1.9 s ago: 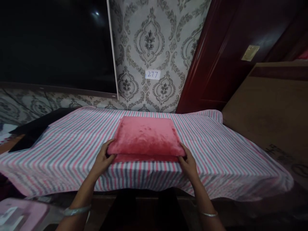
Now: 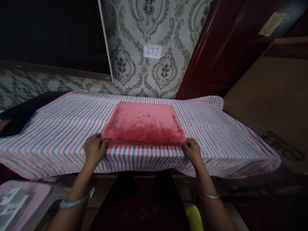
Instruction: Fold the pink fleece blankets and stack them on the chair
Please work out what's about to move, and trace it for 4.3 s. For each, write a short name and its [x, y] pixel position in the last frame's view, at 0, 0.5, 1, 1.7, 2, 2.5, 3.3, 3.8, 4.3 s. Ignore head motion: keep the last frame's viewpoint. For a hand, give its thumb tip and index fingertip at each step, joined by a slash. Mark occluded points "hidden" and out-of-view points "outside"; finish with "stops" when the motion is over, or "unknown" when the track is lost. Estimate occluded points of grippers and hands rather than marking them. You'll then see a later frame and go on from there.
left hand: [108, 139]/[107, 141] [104, 139]/[105, 141] [111, 137]/[108, 125] [110, 138]/[108, 127] [112, 135]/[110, 127] [110, 134]/[109, 129] [131, 128]/[126, 117] stops
right hand: [181, 142]/[182, 145] [181, 142]/[180, 144] [179, 140]/[180, 131] [182, 137]/[180, 138] [178, 137]/[180, 143] [180, 138]/[182, 144] [156, 128]/[159, 119] [157, 128]/[159, 119] [160, 129]/[161, 121]

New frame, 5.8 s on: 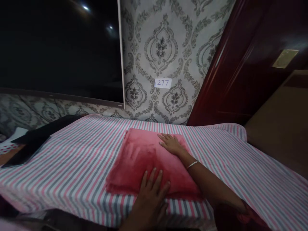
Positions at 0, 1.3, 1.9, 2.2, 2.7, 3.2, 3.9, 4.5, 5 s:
left hand: [164, 202]/[171, 183] [145, 192]/[148, 176] [134, 181]/[136, 170] [131, 182]/[135, 168] [140, 168]/[146, 157] [182, 148]/[185, 141] [182, 143]/[182, 136] [187, 168]/[195, 162] [182, 141]/[182, 136]
right hand: [159, 143]/[158, 136] [133, 140]/[133, 133] [125, 137]/[128, 133] [128, 135]/[130, 128] [171, 167]/[170, 154] [174, 177]/[173, 161] [175, 176]/[175, 159] [185, 188]/[181, 175] [184, 188]/[181, 174]

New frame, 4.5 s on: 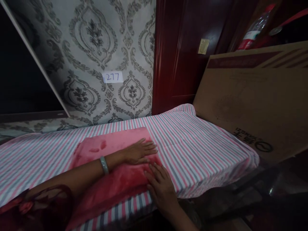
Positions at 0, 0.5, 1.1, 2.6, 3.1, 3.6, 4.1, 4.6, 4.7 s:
left hand: [150, 161]/[158, 152] [145, 135]/[147, 130] [135, 167]/[143, 158] [104, 188]/[108, 167] [96, 214]/[98, 187] [93, 215]/[92, 197] [97, 214]/[92, 198] [88, 216]/[89, 196] [99, 212]/[100, 191]
right hand: [150, 182]/[144, 171] [149, 182]/[144, 170] [122, 198]/[117, 183] [147, 174]/[142, 162] [129, 174]/[124, 164] [83, 171]/[81, 158] [84, 150]/[89, 143] [102, 156]/[100, 147] [108, 159]/[107, 149]

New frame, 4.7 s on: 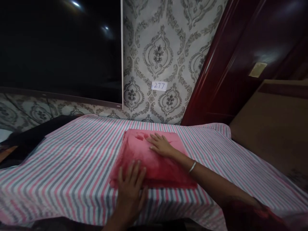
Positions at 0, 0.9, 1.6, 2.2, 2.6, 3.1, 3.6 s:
left hand: [142, 183]/[146, 167] [164, 186]/[164, 172] [186, 191]/[189, 173] [188, 195]/[187, 175] [190, 195]/[191, 179] [133, 169]/[131, 157] [126, 183]/[129, 164]
right hand: [148, 148]/[146, 139] [147, 136]/[147, 131] [165, 145]/[161, 138] [162, 134]/[161, 131] [167, 138]/[165, 132] [174, 164]/[171, 153] [183, 186]/[184, 165]

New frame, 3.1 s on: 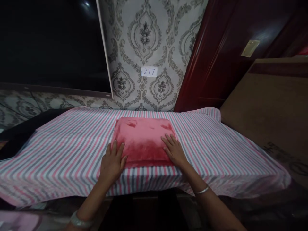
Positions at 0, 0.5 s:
left hand: [124, 154]/[122, 144] [119, 166]/[120, 150]
right hand: [163, 147]/[161, 138] [170, 164]/[172, 147]

